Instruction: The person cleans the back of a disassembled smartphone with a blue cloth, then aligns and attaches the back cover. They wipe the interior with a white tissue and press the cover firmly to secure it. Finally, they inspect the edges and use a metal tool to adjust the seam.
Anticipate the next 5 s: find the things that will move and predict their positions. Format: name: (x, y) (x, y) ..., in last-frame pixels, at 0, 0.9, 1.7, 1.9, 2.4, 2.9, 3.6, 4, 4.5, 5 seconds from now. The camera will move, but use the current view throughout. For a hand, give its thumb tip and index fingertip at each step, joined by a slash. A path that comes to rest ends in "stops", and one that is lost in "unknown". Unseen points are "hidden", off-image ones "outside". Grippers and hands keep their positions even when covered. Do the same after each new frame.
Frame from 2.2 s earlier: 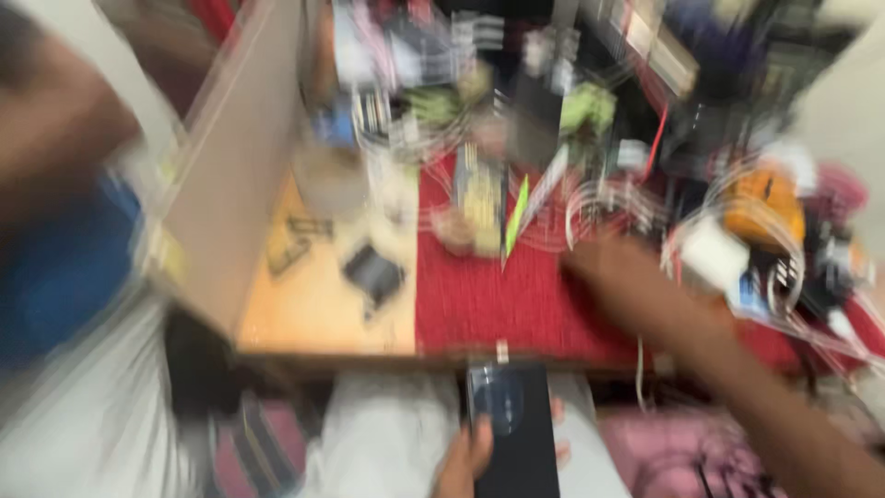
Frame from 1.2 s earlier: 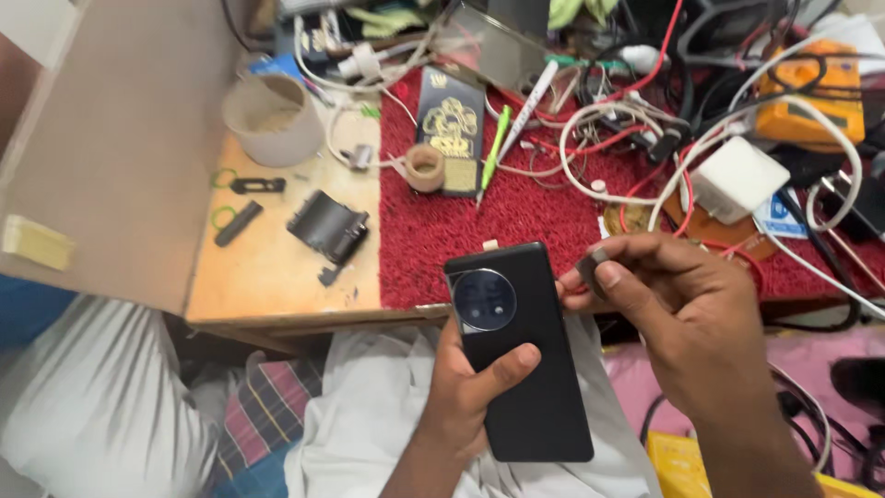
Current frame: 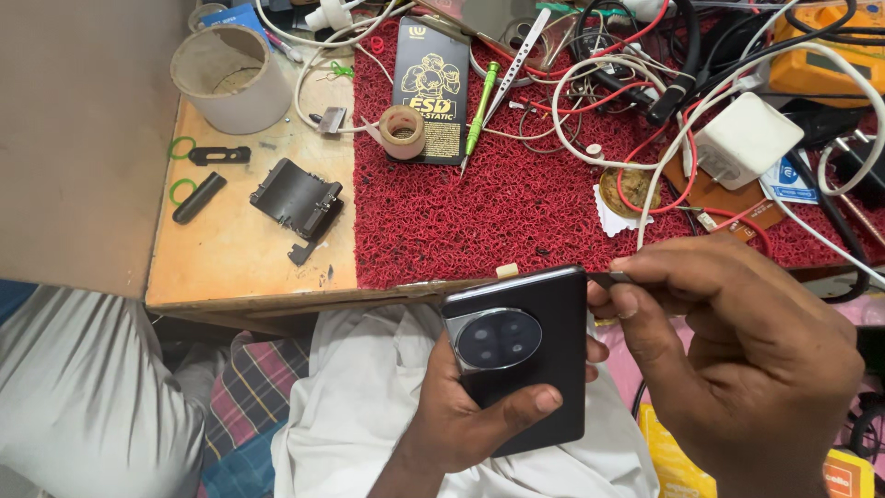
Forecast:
black smartphone: (523, 360) (526, 371) (524, 371) (526, 372) (519, 362) (516, 347) (518, 424) (534, 413) stops
small metal razor blade: (611, 281) (610, 292) (611, 295) (615, 302) (600, 275) (518, 165) stops
left hand: (556, 392)/(561, 297) (434, 369)/(579, 312) (431, 319)/(548, 278) (435, 318)/(552, 283) (431, 320)/(544, 274) (439, 367)/(517, 276) (484, 463)/(509, 375) (512, 456)/(517, 371) (517, 455)/(518, 369) (516, 449)/(518, 365)
right hand: (628, 286)/(633, 261) (632, 280)/(601, 272) (630, 288)/(613, 272) (636, 291)/(614, 280) (617, 268)/(603, 258) (573, 312)/(577, 258) (574, 433)/(561, 387) (595, 359)/(562, 372) stops

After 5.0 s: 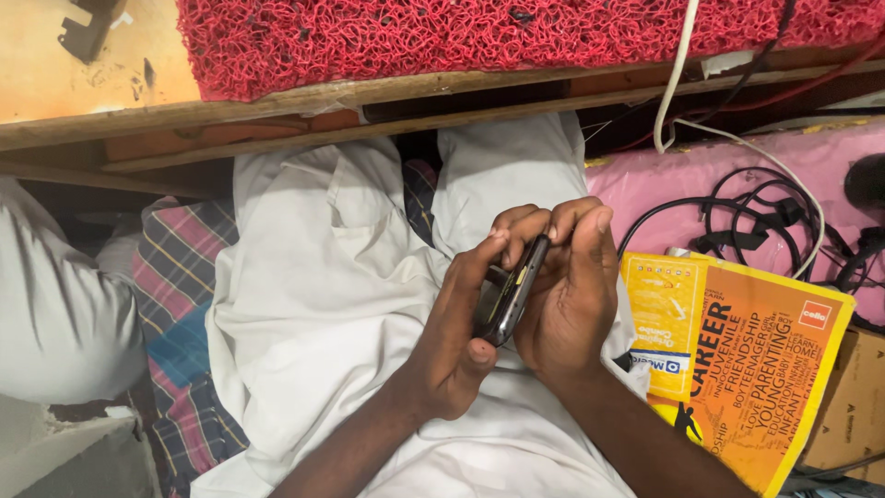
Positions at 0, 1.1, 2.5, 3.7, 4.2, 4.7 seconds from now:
black smartphone: (513, 292) (509, 294) (504, 298) (501, 282) (456, 284) (467, 279)
left hand: (482, 344)/(493, 235) (478, 343)/(489, 233) (474, 342)/(485, 234) (446, 330)/(471, 228) (430, 244)/(464, 235) (421, 277)/(457, 227)
right hand: (610, 216)/(555, 241) (560, 218)/(549, 236) (536, 222)/(549, 240) (551, 221)/(540, 233) (600, 109)/outside (574, 66)/outside

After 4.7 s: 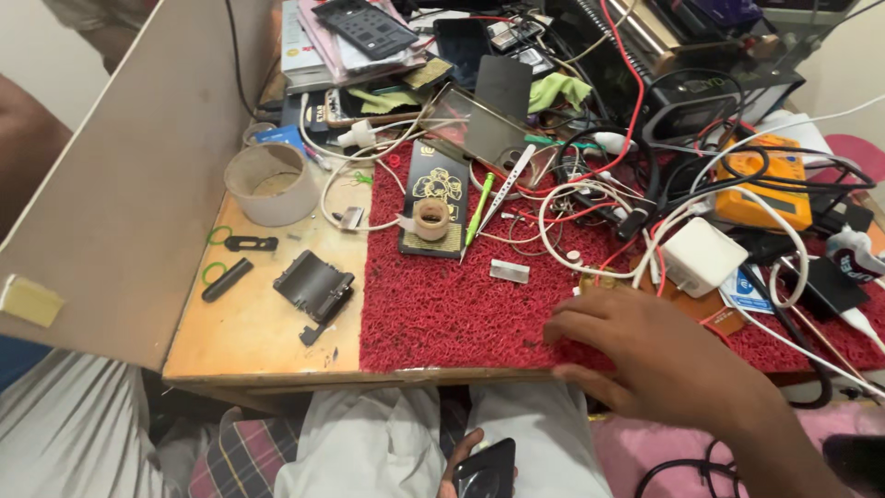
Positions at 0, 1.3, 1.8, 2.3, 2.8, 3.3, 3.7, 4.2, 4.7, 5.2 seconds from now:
black smartphone: (485, 473) hidden hidden hidden (494, 495) (500, 483) (493, 485) outside outside outside
black ESD card with gold print: (436, 196) (387, 169) (389, 175) (389, 175) hidden hidden hidden hidden hidden hidden
right hand: (556, 361)/(556, 332) (410, 174)/(406, 136) (450, 148)/(467, 96) (506, 165)/(501, 133) (558, 477)/(556, 439) (553, 479)/(556, 448) outside/(558, 475) outside/(548, 482) outside/(531, 489) outside

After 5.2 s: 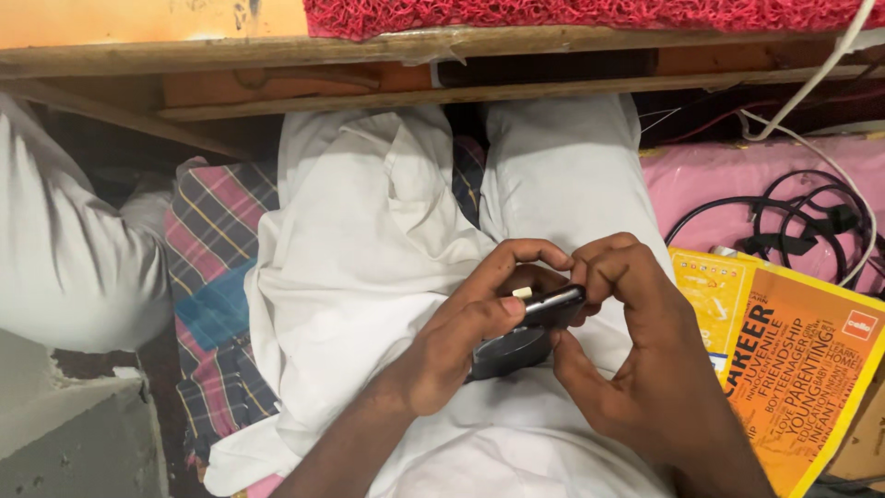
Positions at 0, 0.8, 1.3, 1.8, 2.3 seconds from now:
black smartphone: (526, 329) (546, 337) (561, 341) (568, 347) (569, 349)
left hand: (509, 308)/(563, 263) (519, 333)/(570, 277) (523, 345)/(569, 290) (530, 345)/(577, 294) (531, 343)/(577, 296)
right hand: (558, 337)/(588, 296) (546, 370)/(601, 316) (561, 369)/(618, 337) (569, 372)/(626, 345) (568, 375)/(627, 344)

